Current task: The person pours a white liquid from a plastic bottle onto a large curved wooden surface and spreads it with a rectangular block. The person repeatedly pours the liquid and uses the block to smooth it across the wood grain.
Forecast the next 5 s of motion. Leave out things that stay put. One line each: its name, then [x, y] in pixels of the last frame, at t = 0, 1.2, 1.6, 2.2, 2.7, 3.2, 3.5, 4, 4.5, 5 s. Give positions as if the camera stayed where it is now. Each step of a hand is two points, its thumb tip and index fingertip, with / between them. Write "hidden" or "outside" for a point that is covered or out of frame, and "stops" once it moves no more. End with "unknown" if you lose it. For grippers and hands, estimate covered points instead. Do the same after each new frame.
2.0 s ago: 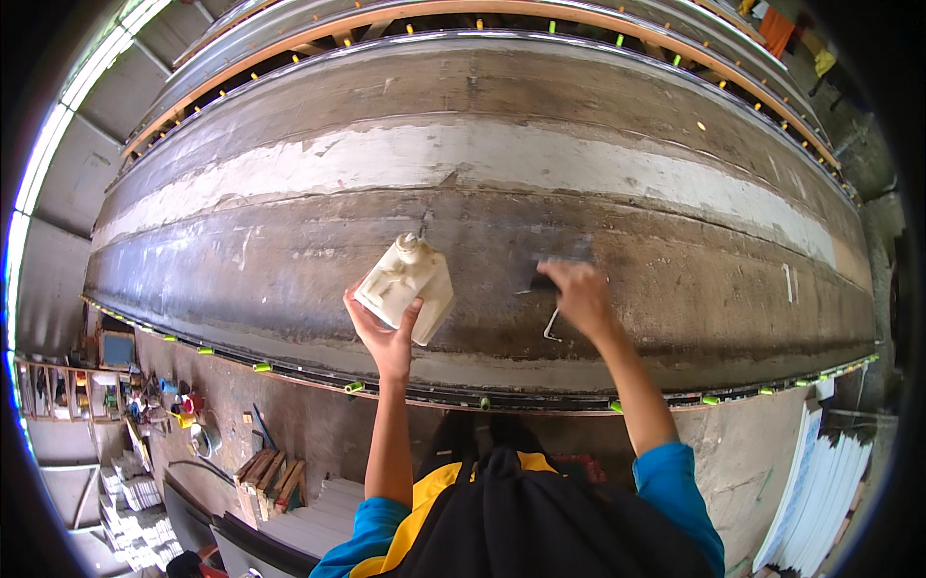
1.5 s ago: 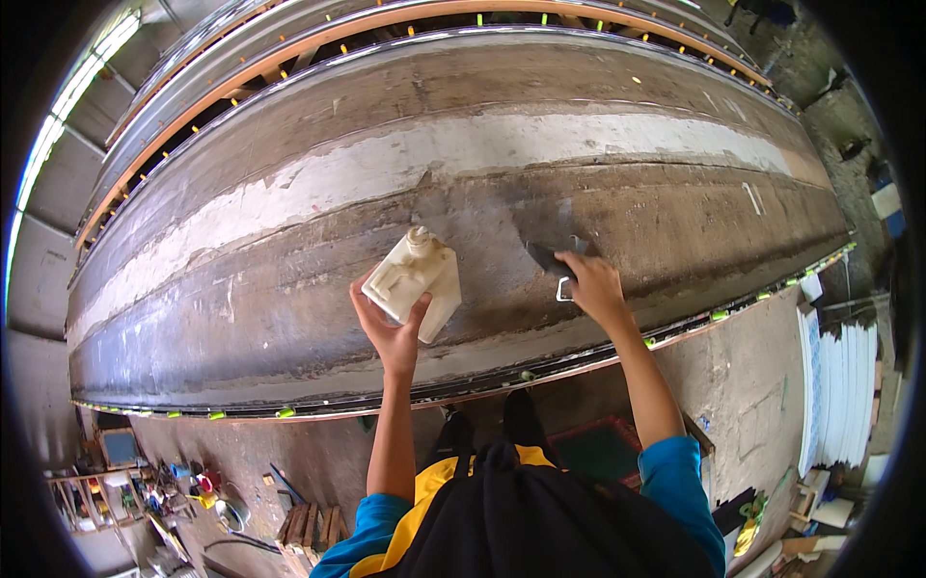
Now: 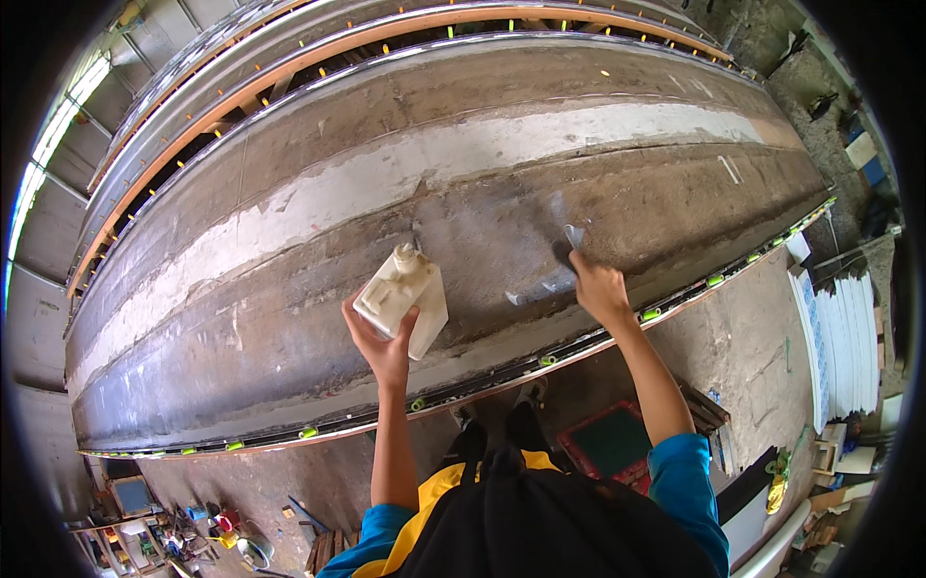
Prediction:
white plastic bottle: [404, 298] [418, 297] [404, 309] [398, 311] [408, 303] [412, 309] [419, 301] [421, 303] [428, 300] [420, 304]
dark rectangular spreader block: [567, 257] [544, 290] [542, 310] [519, 271] [513, 261] [543, 277] [547, 288] [546, 304] [544, 260] [590, 256]
left hand: [415, 309]/[368, 288] [428, 308]/[380, 293] [417, 318]/[365, 303] [411, 320]/[358, 305] [419, 310]/[372, 299] [427, 320]/[376, 304] [432, 313]/[382, 295] [434, 313]/[386, 294] [442, 310]/[392, 292] [434, 315]/[381, 303]
right hand: [579, 280]/[574, 255] [576, 292]/[552, 278] [566, 321]/[541, 312] [519, 260]/[539, 246] [514, 256]/[534, 233] [574, 288]/[552, 271] [578, 293]/[554, 280] [572, 318]/[545, 306] [550, 259]/[571, 238] [590, 249]/[604, 221]

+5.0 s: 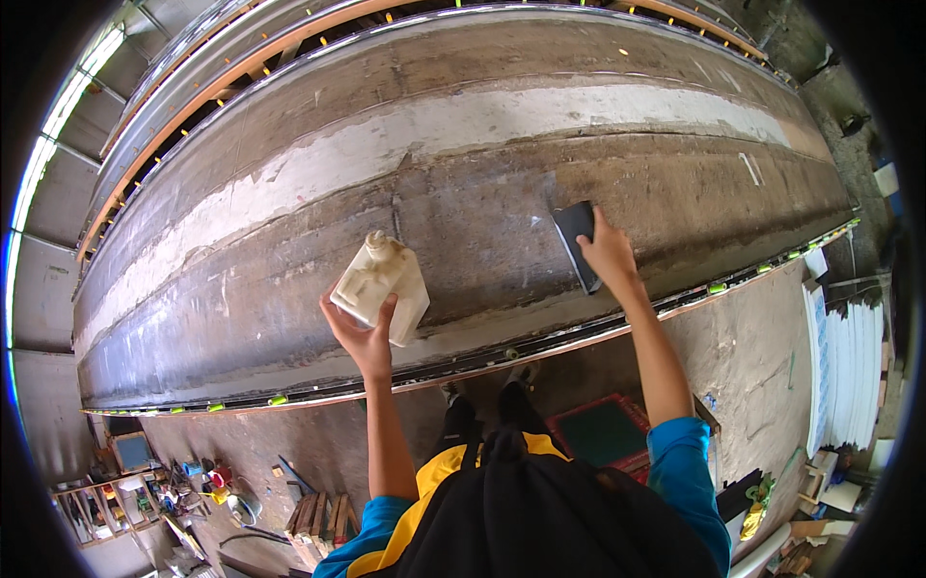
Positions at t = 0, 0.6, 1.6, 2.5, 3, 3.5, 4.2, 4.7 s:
white plastic bottle: [380, 285] [401, 283] [371, 226] [359, 213] [366, 209] [357, 231] [401, 284] [444, 285]
dark rectangular spreader block: [579, 244] [577, 216] [558, 174] [552, 156] [550, 162] [589, 173] [568, 235] [603, 238]
left hand: [393, 296]/[343, 281] [417, 293]/[362, 281] [384, 237]/[338, 224] [371, 220]/[330, 209] [378, 216]/[337, 203] [369, 237]/[326, 226] [419, 290]/[364, 277] [460, 297]/[409, 278]
right hand: [579, 237]/[598, 208] [576, 212]/[588, 186] [553, 172]/[561, 148] [549, 148]/[562, 126] [551, 155]/[571, 136] [583, 158]/[614, 141] [565, 224]/[587, 201] [604, 224]/[622, 203]

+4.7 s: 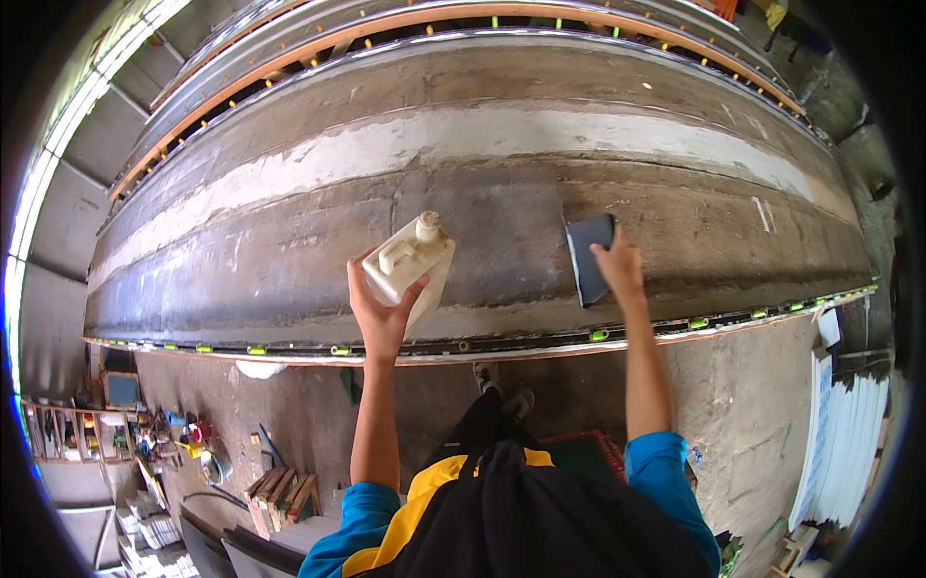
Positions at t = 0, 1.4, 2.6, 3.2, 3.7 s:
white plastic bottle: [409, 266] [465, 243] [580, 200] [572, 254] [503, 249]
dark rectangular spreader block: [590, 259] [565, 247] [732, 271] [703, 251] [670, 262]
left hand: [422, 279]/[381, 253] [495, 253]/[476, 214] [613, 213]/[616, 176] [611, 268]/[613, 227] [551, 261]/[551, 224]
right hand: [592, 244]/[615, 227] [572, 239]/[598, 221] [741, 270]/[748, 267] [712, 250]/[721, 244] [674, 259]/[694, 246]

